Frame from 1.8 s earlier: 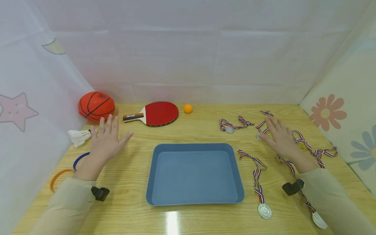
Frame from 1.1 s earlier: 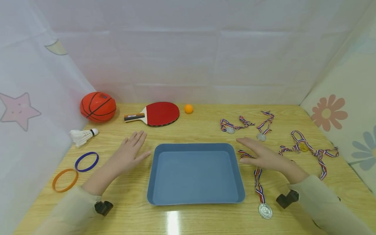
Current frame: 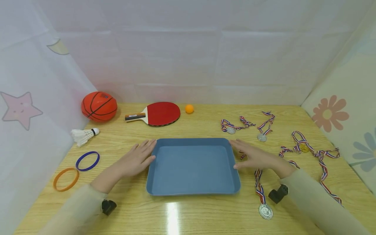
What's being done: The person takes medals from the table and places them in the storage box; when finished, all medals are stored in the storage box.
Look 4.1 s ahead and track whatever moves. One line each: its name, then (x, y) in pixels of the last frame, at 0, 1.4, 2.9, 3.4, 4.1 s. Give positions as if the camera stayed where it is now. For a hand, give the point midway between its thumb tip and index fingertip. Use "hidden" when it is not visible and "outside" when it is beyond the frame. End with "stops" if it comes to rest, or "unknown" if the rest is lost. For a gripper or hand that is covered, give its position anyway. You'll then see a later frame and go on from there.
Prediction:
blue plastic tray: (193, 166) (187, 151) stops
silver medal with striped ribbon: (230, 131) hidden (232, 131) (238, 125) (255, 100)
left hand: (151, 149) (149, 139) unknown
right hand: (226, 153) (218, 138) (225, 133) (232, 121) (252, 96)

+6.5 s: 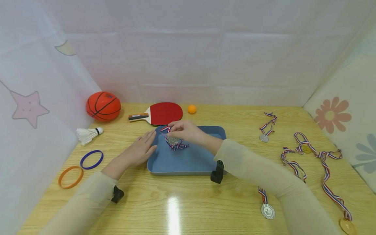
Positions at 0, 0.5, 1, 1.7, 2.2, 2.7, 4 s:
silver medal with striped ribbon: hidden (173, 157) (169, 167) (164, 167) (158, 168) stops

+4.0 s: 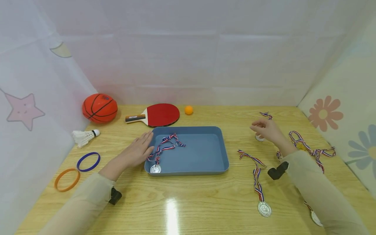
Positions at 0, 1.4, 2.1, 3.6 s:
silver medal with striped ribbon: (260, 138) (264, 138) (265, 127) (241, 114)
right hand: (246, 126) (259, 137) (259, 124) (238, 107)

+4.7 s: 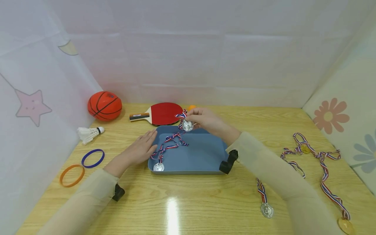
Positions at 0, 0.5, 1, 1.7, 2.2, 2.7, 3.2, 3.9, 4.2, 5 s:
silver medal with striped ribbon: (187, 125) (178, 148) (171, 166) stops
right hand: (181, 120) (170, 144) (167, 160) (167, 164) (171, 161) (189, 149) (225, 139) (260, 172) (261, 198) (260, 193)

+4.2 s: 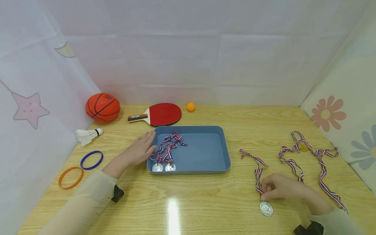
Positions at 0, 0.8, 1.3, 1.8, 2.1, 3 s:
silver medal with striped ribbon: (266, 208) (268, 202) (262, 174) (265, 150) (265, 133) hidden
right hand: (259, 196) (258, 192) (261, 165) (263, 140) (257, 120) unknown

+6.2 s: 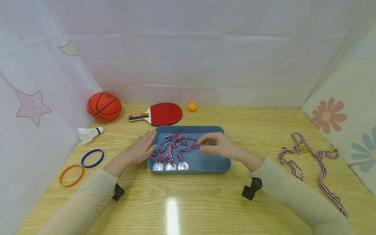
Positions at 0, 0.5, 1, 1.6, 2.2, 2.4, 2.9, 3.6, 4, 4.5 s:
silver medal with striped ribbon: hidden (319, 220) (319, 220) (320, 218) (320, 217) (315, 202) (303, 168) (264, 144) (231, 139) (211, 153)
right hand: (194, 147) (241, 137) (283, 148) (299, 187) (297, 186) (299, 175) (299, 140) (265, 119) (230, 120) (203, 134)

